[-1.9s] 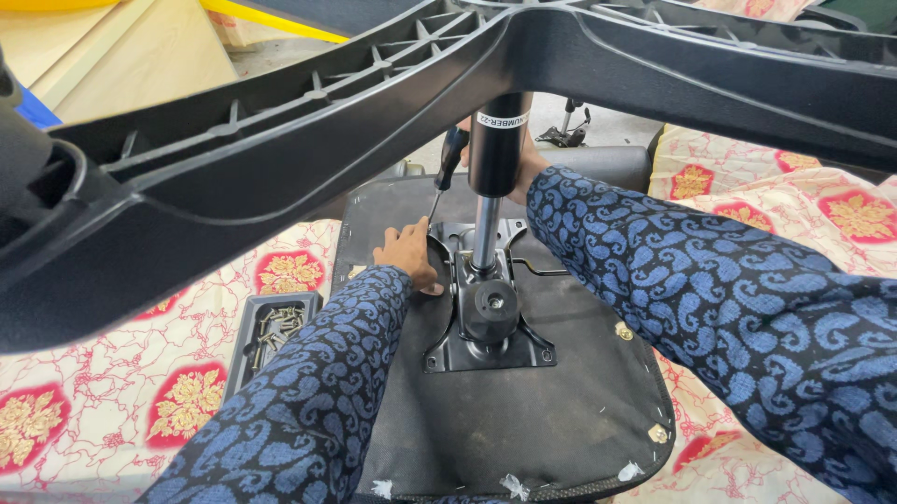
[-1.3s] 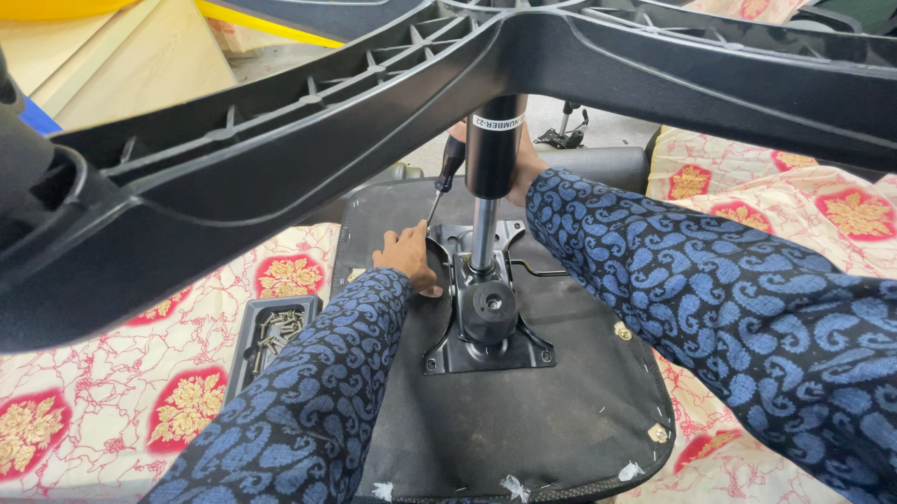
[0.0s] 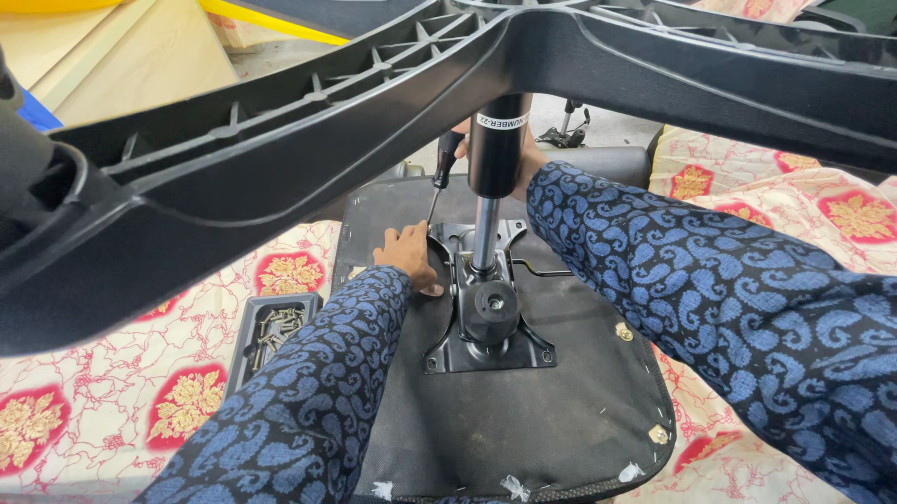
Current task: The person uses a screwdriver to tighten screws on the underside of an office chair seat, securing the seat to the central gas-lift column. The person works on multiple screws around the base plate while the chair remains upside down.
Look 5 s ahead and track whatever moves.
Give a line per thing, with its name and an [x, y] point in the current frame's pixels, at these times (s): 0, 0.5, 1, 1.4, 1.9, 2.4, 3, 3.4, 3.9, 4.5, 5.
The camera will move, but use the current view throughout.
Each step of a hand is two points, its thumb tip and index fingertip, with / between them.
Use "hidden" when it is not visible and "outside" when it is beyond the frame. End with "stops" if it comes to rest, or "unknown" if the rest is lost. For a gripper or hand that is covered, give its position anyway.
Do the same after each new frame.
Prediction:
right hand: [466, 125]/[463, 130] [493, 107]/[470, 129] [470, 121]/[471, 131] [497, 101]/[478, 122] [503, 103]/[486, 125] [491, 108]/[481, 126] [506, 113]/[490, 127] [496, 117]/[484, 133] [503, 107]/[479, 132] [496, 109]/[474, 126] [501, 106]/[482, 127]

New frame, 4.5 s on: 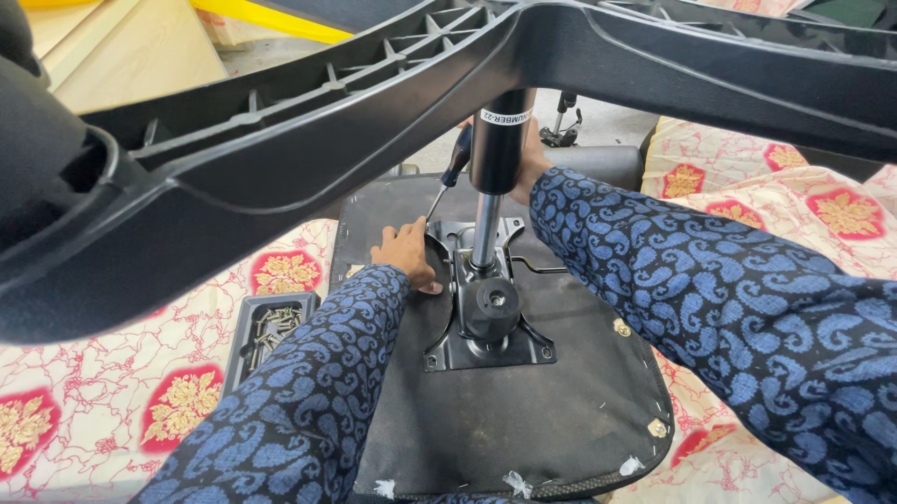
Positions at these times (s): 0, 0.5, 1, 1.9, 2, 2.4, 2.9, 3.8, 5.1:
black-handled screwdriver: [448, 178] [448, 175] [449, 176] [444, 171] [442, 171] [439, 174] [437, 171] [441, 172] [600, 326]
left hand: [433, 285]/[419, 217] [433, 285]/[420, 219] [437, 288]/[420, 218] [433, 284]/[418, 217] [434, 285]/[419, 215] [436, 287]/[419, 216] [433, 284]/[417, 216] [437, 280]/[418, 218] [426, 216]/[406, 226]
right hand: [495, 105]/[474, 122] [501, 102]/[482, 124] [498, 105]/[481, 123] [485, 98]/[472, 114] [486, 100]/[471, 123] [479, 98]/[461, 116] [473, 107]/[461, 119] [462, 114]/[456, 123] [669, 278]/[656, 289]

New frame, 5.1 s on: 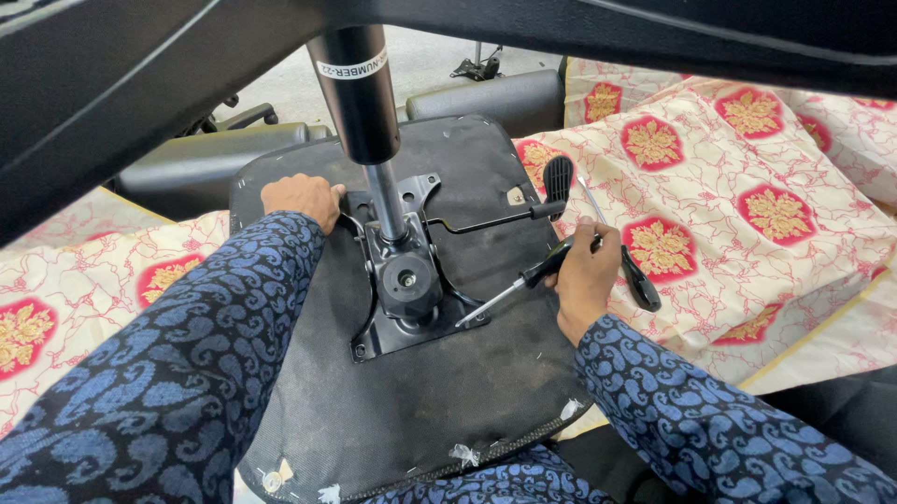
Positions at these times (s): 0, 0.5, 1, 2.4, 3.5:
black-handled screwdriver: [530, 277] [500, 295] stops
right hand: [587, 218]/[578, 231] [532, 234]/[539, 243] [528, 240]/[539, 236] [537, 234]/[550, 248] [535, 234]/[549, 248]

